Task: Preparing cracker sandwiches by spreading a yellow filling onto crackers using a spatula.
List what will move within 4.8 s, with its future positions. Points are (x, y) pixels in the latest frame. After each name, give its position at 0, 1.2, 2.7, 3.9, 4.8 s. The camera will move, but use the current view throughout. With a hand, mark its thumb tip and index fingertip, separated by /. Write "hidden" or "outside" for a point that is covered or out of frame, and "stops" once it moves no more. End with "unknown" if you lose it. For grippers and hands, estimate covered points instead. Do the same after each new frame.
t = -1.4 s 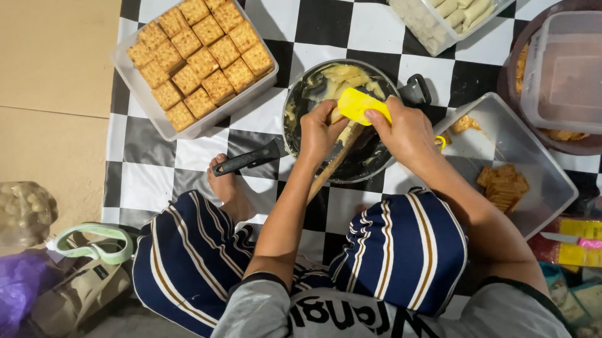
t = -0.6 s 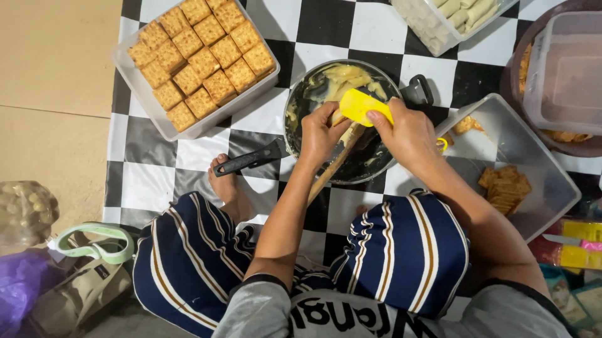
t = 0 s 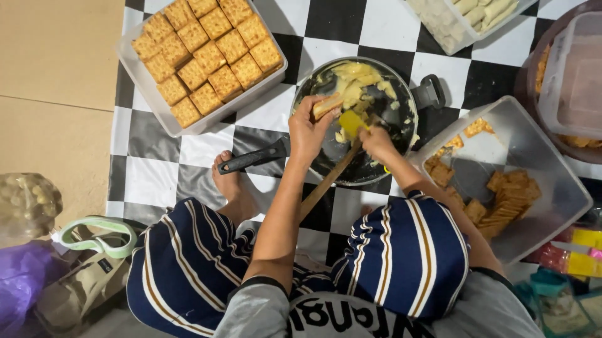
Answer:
yellow spatula: (361, 133) (406, 116) (396, 108) (382, 111) (401, 113)
filled cracker sandwich: (327, 106) (341, 107) (344, 110) (338, 113) (334, 108)
left hand: (339, 112)/(327, 99) (350, 110)/(338, 100) (349, 118)/(342, 103) (348, 115)/(339, 105) (347, 115)/(334, 103)
right hand: (363, 131)/(365, 140) (398, 112)/(414, 113) (387, 104)/(404, 111) (369, 113)/(392, 111) (393, 111)/(411, 116)

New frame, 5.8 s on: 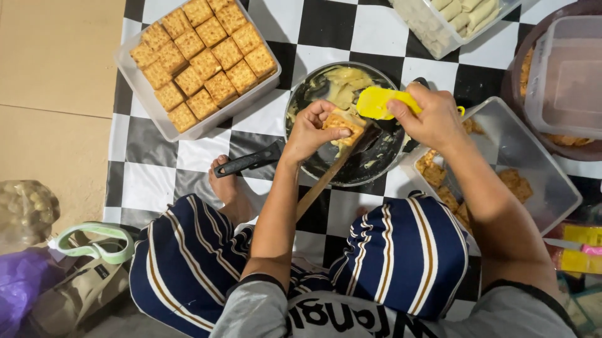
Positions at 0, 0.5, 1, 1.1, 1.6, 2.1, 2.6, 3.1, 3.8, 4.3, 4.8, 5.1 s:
yellow spatula: (400, 103) (394, 110) (414, 85) (408, 91) (388, 110) (394, 105) (353, 142) (391, 106) (384, 97) (381, 105) (377, 109) (365, 113)
filled cracker sandwich: (344, 127) (347, 134) (351, 135) (346, 118) (342, 107) (343, 105) (325, 103) (330, 102) (335, 102) (324, 108) (328, 103) (326, 108)
left hand: (347, 134)/(339, 113) (354, 142)/(351, 121) (357, 145)/(357, 127) (358, 131)/(351, 110) (349, 114)/(344, 97) (349, 110)/(344, 93) (337, 107)/(318, 91) (336, 102)/(327, 96) (340, 104)/(333, 97) (335, 110)/(313, 92) (335, 110)/(327, 99) (333, 114)/(327, 98)
right hand: (391, 100)/(411, 110) (382, 110)/(404, 114) (395, 89)/(425, 87) (394, 91)/(415, 97) (381, 107)/(395, 118) (386, 107)/(402, 111) (355, 145)/(359, 141) (380, 108)/(399, 105) (374, 99)/(394, 96) (378, 104)/(384, 118) (367, 112)/(388, 109) (354, 114)/(377, 115)

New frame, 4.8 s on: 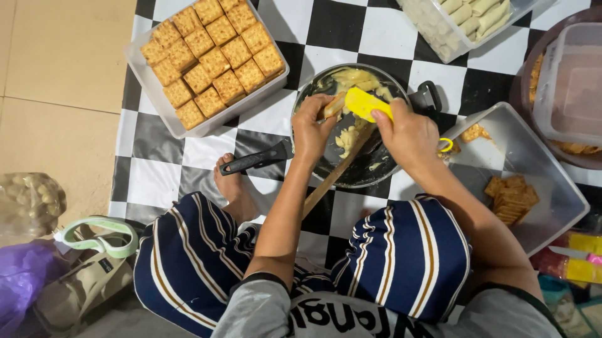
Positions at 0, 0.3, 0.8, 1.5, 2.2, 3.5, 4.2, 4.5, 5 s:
yellow spatula: (383, 113) (371, 117) (398, 106) (384, 114) (388, 113) (395, 125) (405, 115) (415, 108) (402, 113)
filled cracker sandwich: (334, 106) (331, 111) (341, 108) (300, 107) (318, 112) (328, 114) (340, 125) (348, 115) (354, 117)
left hand: (340, 113)/(333, 101) (338, 117)/(333, 101) (348, 112)/(340, 97) (297, 100)/(302, 95) (319, 109)/(317, 104) (324, 106)/(327, 108) (346, 120)/(341, 114) (360, 126)/(346, 107) (364, 127)/(351, 107)
right hand: (373, 115)/(393, 113) (360, 118)/(382, 118) (392, 105)/(408, 105) (387, 112)/(387, 127) (395, 102)/(392, 119) (393, 120)/(393, 122) (400, 111)/(405, 112) (411, 111)/(415, 115) (396, 115)/(399, 116)

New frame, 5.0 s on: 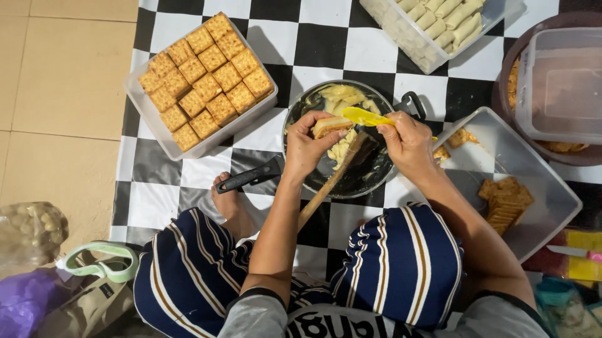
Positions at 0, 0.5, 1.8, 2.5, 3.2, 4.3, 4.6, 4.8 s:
yellow spatula: (381, 120) (388, 115) (375, 140) (362, 141) (341, 139) stops
filled cracker sandwich: (333, 127) (337, 129) (188, 102) (191, 98) (192, 92) stops
square cracker: hidden hidden hidden hidden (518, 187) (542, 146) (545, 117) (434, 139)
left hand: (349, 136)/(335, 119) (351, 138)/(339, 122) (179, 102)/(175, 107) (195, 93)/(168, 104) (316, 114)/(303, 95) (325, 128)/(311, 110) (357, 133)/(355, 128) (381, 117)/(420, 142)
right hand: (377, 123)/(381, 124) (381, 117)/(384, 122) (367, 140)/(370, 152) (362, 147)/(361, 138) (521, 188)/(531, 186) (551, 154)/(565, 143) (556, 130)/(574, 117) (455, 143)/(452, 139)

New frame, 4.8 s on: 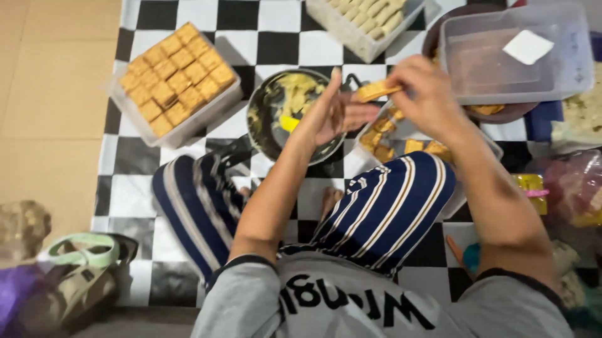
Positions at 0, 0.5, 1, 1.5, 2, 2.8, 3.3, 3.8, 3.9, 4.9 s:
yellow spatula: (293, 125) (293, 125) (314, 121) (313, 112) (315, 100) (308, 74) (309, 82) (298, 96) (300, 92) (294, 103)
square cracker: (378, 90) (250, 100) (238, 120) (237, 117) (228, 118) (233, 113) (234, 114) (227, 106) (235, 98) (281, 96)
left hand: (333, 73)/(371, 101) (246, 100)/(241, 100) (233, 121)/(232, 120) (235, 118)/(232, 117) (227, 118)/(225, 117) (231, 113)/(229, 113) (233, 115)/(231, 114) (224, 105)/(223, 104) (234, 101)/(233, 100) (275, 109)/(277, 84)
right hand: (395, 92)/(391, 88) (332, 102)/(330, 99) (328, 122)/(331, 114) (319, 115)/(321, 112) (320, 106)/(326, 111) (313, 76)/(314, 76) (305, 85)/(310, 83) (296, 103)/(303, 111) (300, 97)/(306, 105) (306, 112)/(305, 106)

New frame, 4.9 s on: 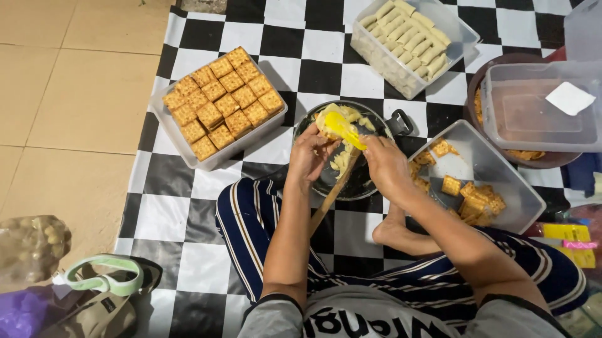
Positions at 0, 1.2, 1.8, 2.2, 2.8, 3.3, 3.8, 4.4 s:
yellow spatula: (356, 140) (339, 149) (347, 147) (340, 134) (355, 139) (359, 141) (348, 148) (326, 156)
square cracker: (329, 130) (311, 124) (303, 130) (300, 128) (317, 133) (311, 129) (287, 129) (275, 125)
left hand: (323, 143)/(324, 118) (316, 144)/(307, 118) (299, 149)/(297, 122) (303, 148)/(295, 121) (311, 150)/(302, 121) (300, 145)/(294, 119) (282, 144)/(276, 126) (268, 146)/(267, 123)
right hand: (363, 149)/(362, 143) (344, 161)/(348, 157) (355, 154)/(353, 148) (345, 139)/(341, 129) (359, 131)/(358, 131) (360, 142)/(360, 138) (346, 144)/(351, 149) (319, 152)/(324, 160)

